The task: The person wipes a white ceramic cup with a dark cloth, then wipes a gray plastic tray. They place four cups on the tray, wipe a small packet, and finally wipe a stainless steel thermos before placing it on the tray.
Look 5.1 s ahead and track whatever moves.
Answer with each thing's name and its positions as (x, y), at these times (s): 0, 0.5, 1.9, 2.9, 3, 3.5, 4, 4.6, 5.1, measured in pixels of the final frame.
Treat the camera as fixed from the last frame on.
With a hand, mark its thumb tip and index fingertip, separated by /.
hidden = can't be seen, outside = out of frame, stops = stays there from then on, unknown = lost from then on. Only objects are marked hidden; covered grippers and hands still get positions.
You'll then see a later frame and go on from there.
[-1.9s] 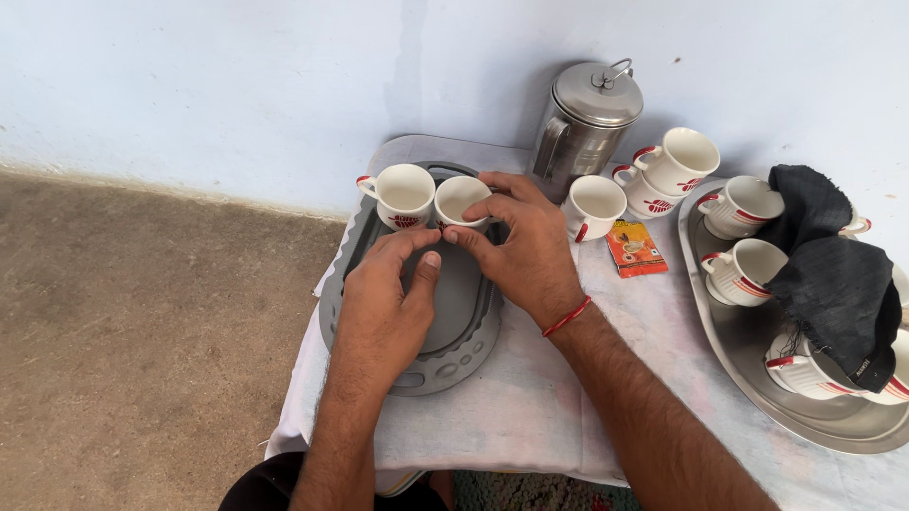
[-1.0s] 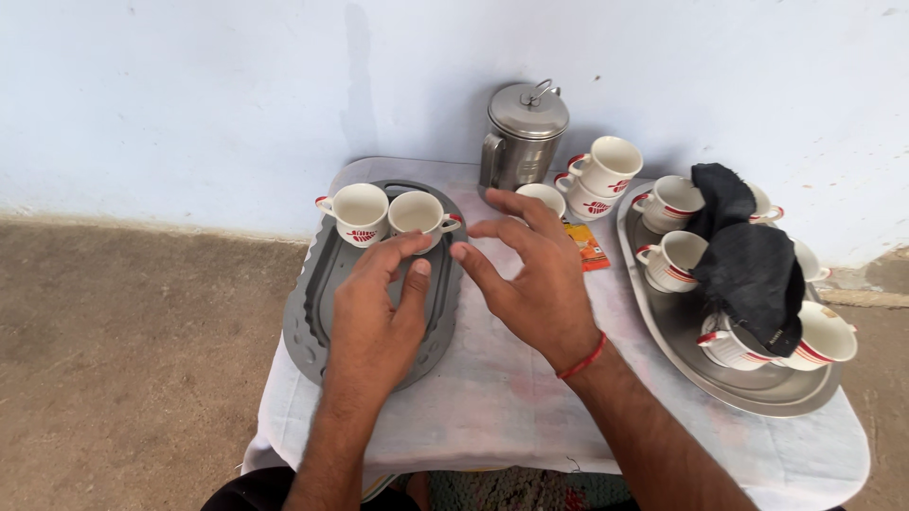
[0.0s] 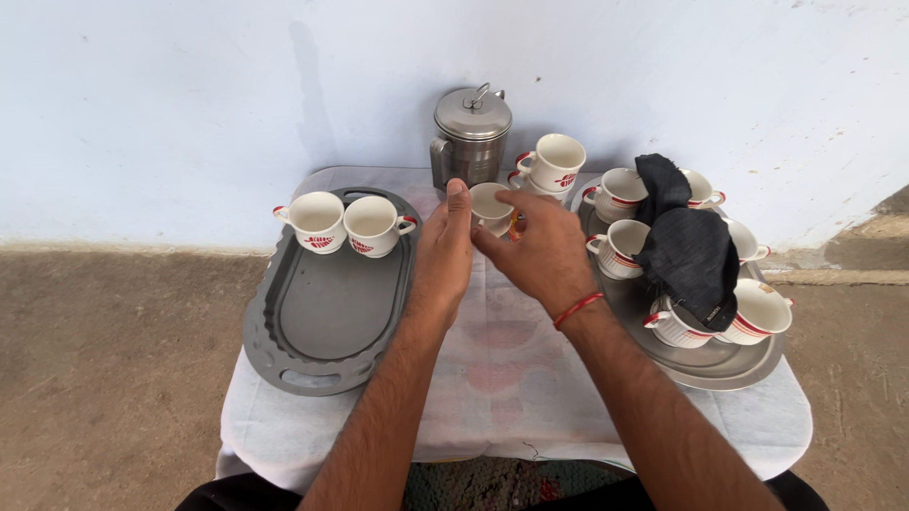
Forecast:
white cup with red leaf pattern: (490, 207) (494, 210) (396, 228) (297, 272) stops
left hand: (453, 184)/(489, 201) (474, 194)/(493, 204) (355, 244)/(354, 214) (254, 274)/(257, 260) (254, 274)/(258, 262) (256, 286)/(256, 263) (271, 269)/(249, 219) (501, 198)/(493, 165) (539, 170)/(527, 138)
right hand: (475, 234)/(500, 194) (486, 227)/(499, 226) (379, 269)/(386, 206) (294, 301)/(296, 265) (290, 300)/(292, 263) (289, 312)/(292, 267) (346, 294)/(344, 254) (559, 199)/(573, 166) (559, 198)/(573, 160)

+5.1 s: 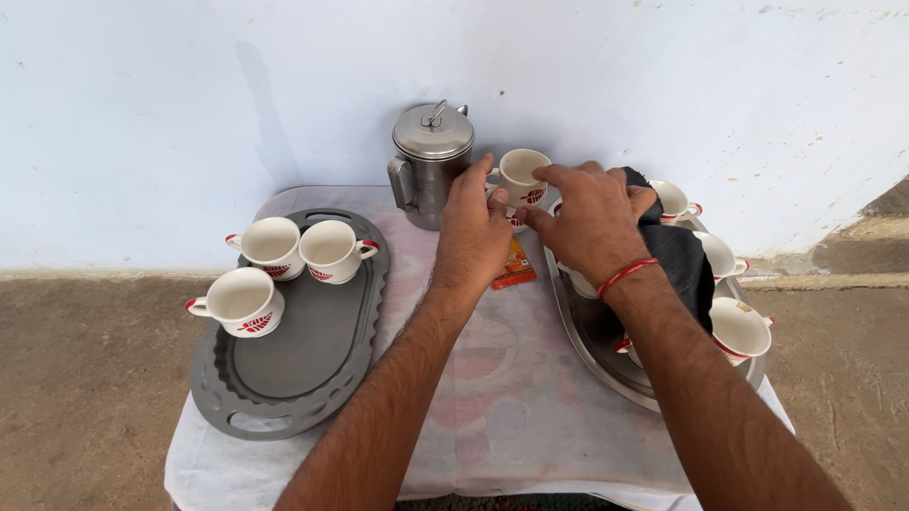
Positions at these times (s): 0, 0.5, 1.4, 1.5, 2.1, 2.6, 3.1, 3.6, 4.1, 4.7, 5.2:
white cup with red leaf pattern: (244, 302) (244, 302) (244, 302) (244, 302) (244, 302) (232, 315) (234, 321) (234, 347) stops
white cup with red leaf pattern: (523, 176) (523, 177) (360, 243) (340, 257) (312, 300) (315, 314) (317, 318) (312, 345) stops
left hand: (499, 191)/(487, 157) (504, 202)/(480, 160) (374, 299)/(355, 281) (364, 310)/(347, 292) (224, 296)/(217, 283) (196, 323)/(174, 287) (238, 360)/(197, 299) (237, 391)/(210, 316) (227, 405)/(206, 322) (243, 301)/(222, 224) (250, 286)/(252, 236)
right hand: (522, 220)/(536, 179) (525, 193)/(532, 188) (334, 271)/(375, 277) (326, 269)/(361, 284) (305, 339)/(312, 320) (315, 344)/(313, 319) (314, 356)/(318, 319) (308, 386)/(317, 348) (308, 400)/(295, 355) (315, 300)/(338, 218) (315, 289)/(335, 228)

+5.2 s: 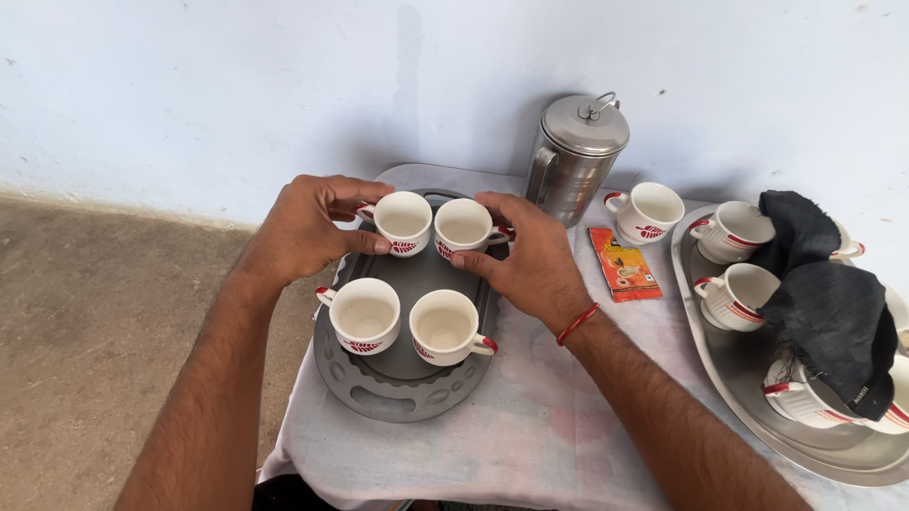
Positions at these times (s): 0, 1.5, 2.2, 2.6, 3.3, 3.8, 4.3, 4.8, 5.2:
white cup with red leaf pattern: (365, 315) (365, 315) (365, 315) (365, 315) (365, 315) (365, 315) (361, 295) (371, 327) (370, 331)
white cup with red leaf pattern: (649, 213) (649, 213) (657, 206) (660, 211) (552, 215) (433, 241) (415, 258) (417, 271) (416, 268)
left hand: (389, 248)/(395, 198) (682, 250)/(678, 215) (681, 247)/(669, 213) (682, 238)/(668, 222) (557, 260)/(548, 230) (406, 222)/(376, 199) (365, 227)/(364, 237) (393, 276)/(375, 256) (381, 298)/(372, 260)
right hand: (454, 261)/(479, 202) (781, 247)/(787, 204) (829, 285)/(828, 255) (813, 273)/(813, 247) (575, 284)/(578, 207) (447, 275)/(446, 247) (439, 284)/(429, 264) (444, 301)/(429, 278) (460, 288)/(451, 263)

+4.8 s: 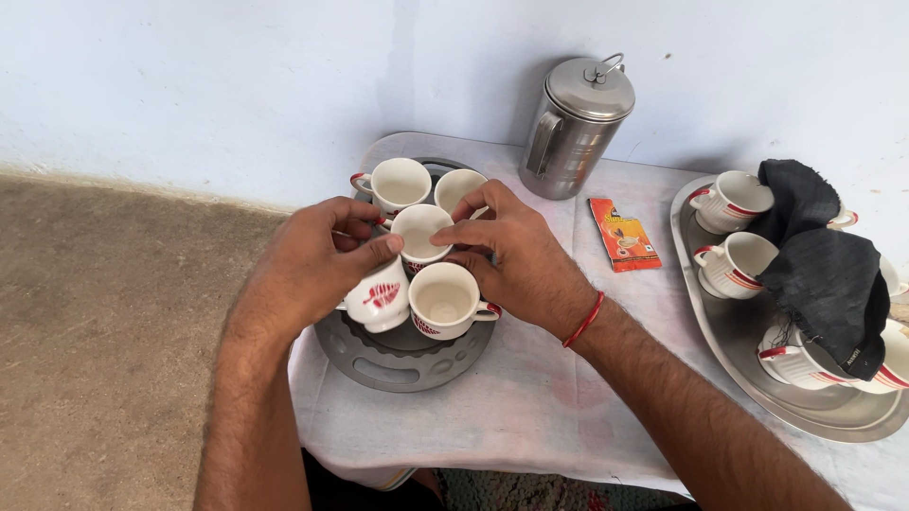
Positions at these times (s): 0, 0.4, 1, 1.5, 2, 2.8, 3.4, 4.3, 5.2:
left hand: (399, 240)/(378, 221) (387, 262)/(375, 225) (367, 269)/(366, 251) (387, 260)/(375, 244) (366, 215)/(354, 167) (358, 208)/(366, 182) (374, 226)/(385, 219) (392, 329)/(386, 259) (613, 261)/(590, 183)
right hand: (451, 266)/(435, 242) (470, 251)/(461, 225) (449, 344)/(451, 291) (468, 348)/(453, 276) (486, 222)/(497, 169) (486, 220)/(489, 186) (465, 248)/(450, 239) (448, 340)/(460, 264) (734, 258)/(758, 200)

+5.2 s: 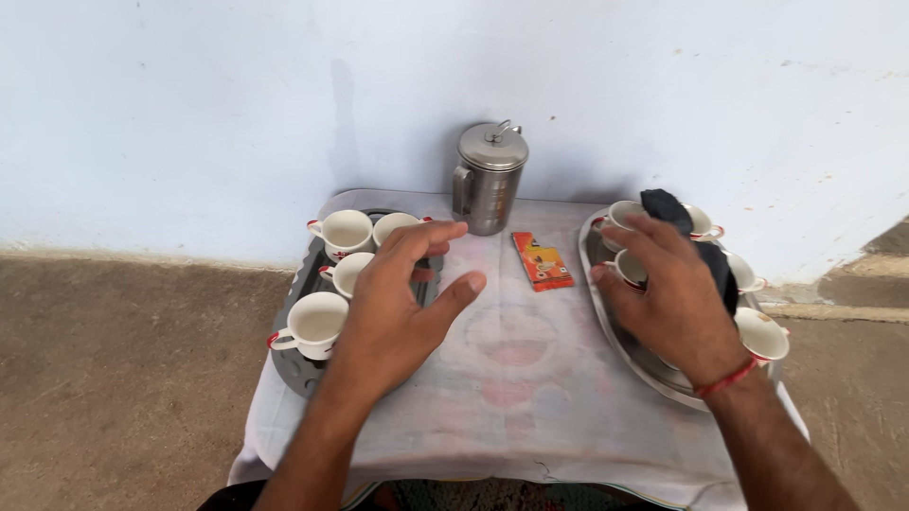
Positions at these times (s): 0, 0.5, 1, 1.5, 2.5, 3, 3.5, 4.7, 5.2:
dark cloth: (696, 248) (670, 260) (688, 233) (649, 240) (513, 292) (547, 262) (556, 278) (551, 267) (548, 268)
small orange packet: (543, 263) (543, 263) (545, 258) (534, 240) (465, 268) (505, 295) (505, 294) (494, 270) (489, 273)
left hand: (480, 282)/(464, 227) (536, 262)/(509, 228) (569, 273)/(512, 245) (565, 255)/(555, 270) (468, 273)/(505, 263) (500, 293)/(524, 300) (506, 290)/(527, 305) (491, 293)/(534, 292) (494, 296)/(523, 289)
right hand: (596, 275)/(607, 229) (660, 253)/(685, 218) (743, 194)/(733, 187) (620, 287)/(666, 211) (519, 315)/(518, 257) (567, 261)/(555, 239) (592, 245)/(580, 256) (523, 321)/(517, 273) (522, 341)/(524, 277)

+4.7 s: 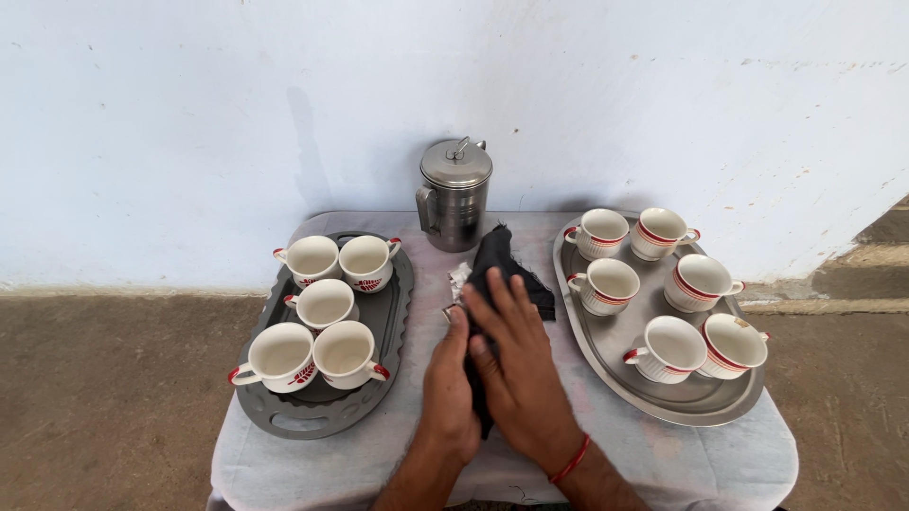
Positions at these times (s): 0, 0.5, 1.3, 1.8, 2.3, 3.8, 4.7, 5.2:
dark cloth: (504, 284) (501, 285) (512, 340) (526, 378) (525, 352) (526, 257) (544, 363) (571, 346)
small orange packet: (459, 287) (453, 289) (457, 291) (504, 283) (528, 261) hidden hidden (534, 271)
stainless steel thermos: (454, 193) (454, 193) (454, 193) (454, 193) (454, 193) (471, 292) (492, 321) (491, 316)
left hand: (450, 313)/(496, 308) (453, 315)/(485, 306) (450, 319)/(475, 303) (491, 299)/(494, 285) (517, 268)/(513, 261) (448, 306)/(435, 325) (474, 355)/(433, 359) (483, 371)/(448, 331)
right hand: (478, 342)/(471, 292) (479, 361)/(477, 296) (474, 366)/(477, 318) (530, 333)/(531, 311) (529, 392)/(512, 356) (509, 326)/(524, 260) (550, 301)/(517, 272) (553, 346)/(539, 322)

